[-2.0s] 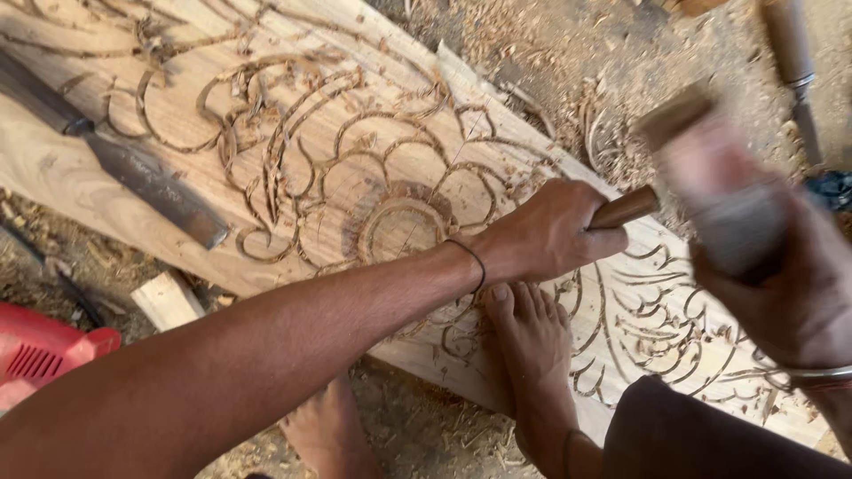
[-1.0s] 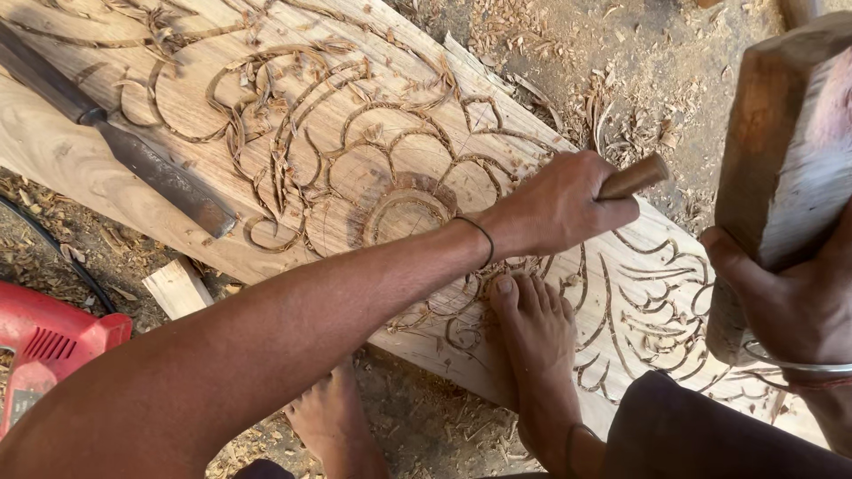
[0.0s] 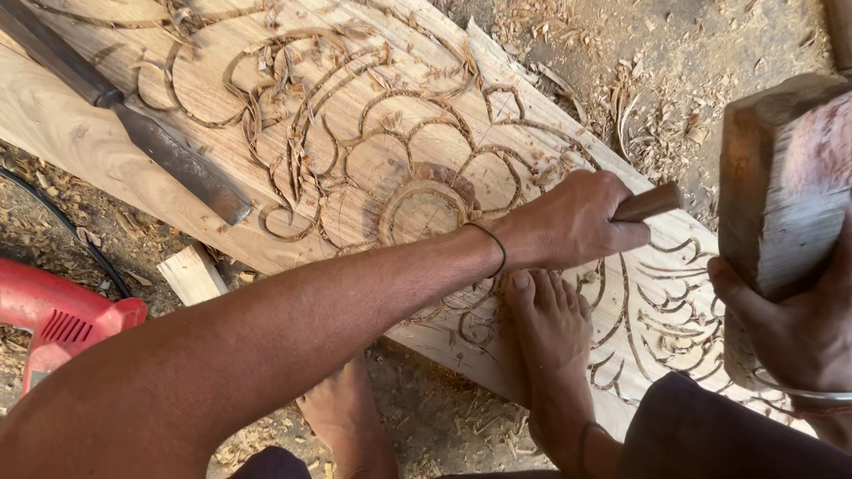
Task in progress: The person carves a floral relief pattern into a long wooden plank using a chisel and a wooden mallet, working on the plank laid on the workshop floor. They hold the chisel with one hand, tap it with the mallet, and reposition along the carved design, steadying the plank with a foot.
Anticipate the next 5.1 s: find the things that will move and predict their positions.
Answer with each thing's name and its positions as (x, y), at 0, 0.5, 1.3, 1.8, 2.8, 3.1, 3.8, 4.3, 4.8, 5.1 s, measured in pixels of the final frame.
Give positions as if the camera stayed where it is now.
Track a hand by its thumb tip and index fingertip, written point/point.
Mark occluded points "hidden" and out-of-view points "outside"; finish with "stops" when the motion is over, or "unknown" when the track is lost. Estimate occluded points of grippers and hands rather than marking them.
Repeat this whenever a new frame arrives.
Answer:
slim chisel with brown wooden handle: (635, 206) (645, 228) (647, 231) (643, 228) (620, 292) (647, 263) (644, 273) (655, 274) (660, 276) (635, 272)
block-shaped wooden mallet: (788, 193) (779, 215) (782, 216) (777, 219) (693, 300) (755, 275) (717, 286) (771, 304) (755, 298) (764, 305)
left hand: (638, 235)/(598, 245) (640, 256)/(605, 262) (647, 259)/(617, 261) (640, 259)/(608, 258) (608, 317)/(584, 301) (645, 295)/(615, 282) (634, 303)/(622, 288) (645, 307)/(619, 291) (647, 307)/(617, 290) (615, 304)/(602, 286)
right hand: (710, 267)/(808, 216) (697, 282)/(778, 232) (705, 281)/(811, 239) (690, 282)/(761, 243) (653, 341)/(729, 308) (673, 339)/(756, 306) (664, 331)/(756, 283) (557, 337)/(588, 278) (657, 292)/(747, 230) (659, 304)/(750, 247)

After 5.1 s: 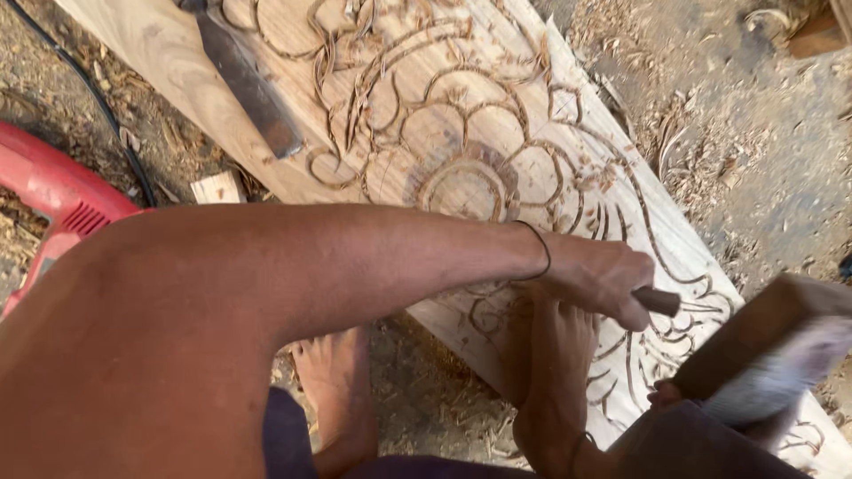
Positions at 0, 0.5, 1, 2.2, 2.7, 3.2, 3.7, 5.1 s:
slim chisel with brown wooden handle: (648, 298) (662, 308) (613, 329) (638, 317) (659, 298) (652, 320) (599, 309) (658, 70)
block-shaped wooden mallet: (765, 353) (726, 339) (667, 344) (736, 359) (709, 341) (704, 340) (643, 350) (658, 321)
left hand: (622, 325)/(613, 305) (641, 332)/(621, 314) (597, 352)/(583, 335) (611, 345)/(597, 326) (645, 330)/(625, 311) (624, 350)/(610, 329) (578, 329)/(563, 328) outside/(698, 44)
right hand: (663, 334)/(763, 295) (658, 335)/(760, 294) (640, 344)/(739, 303) (650, 341)/(763, 297) (649, 340)/(757, 296) (643, 347)/(750, 302) (611, 369)/(710, 332) (685, 320)/(689, 297)

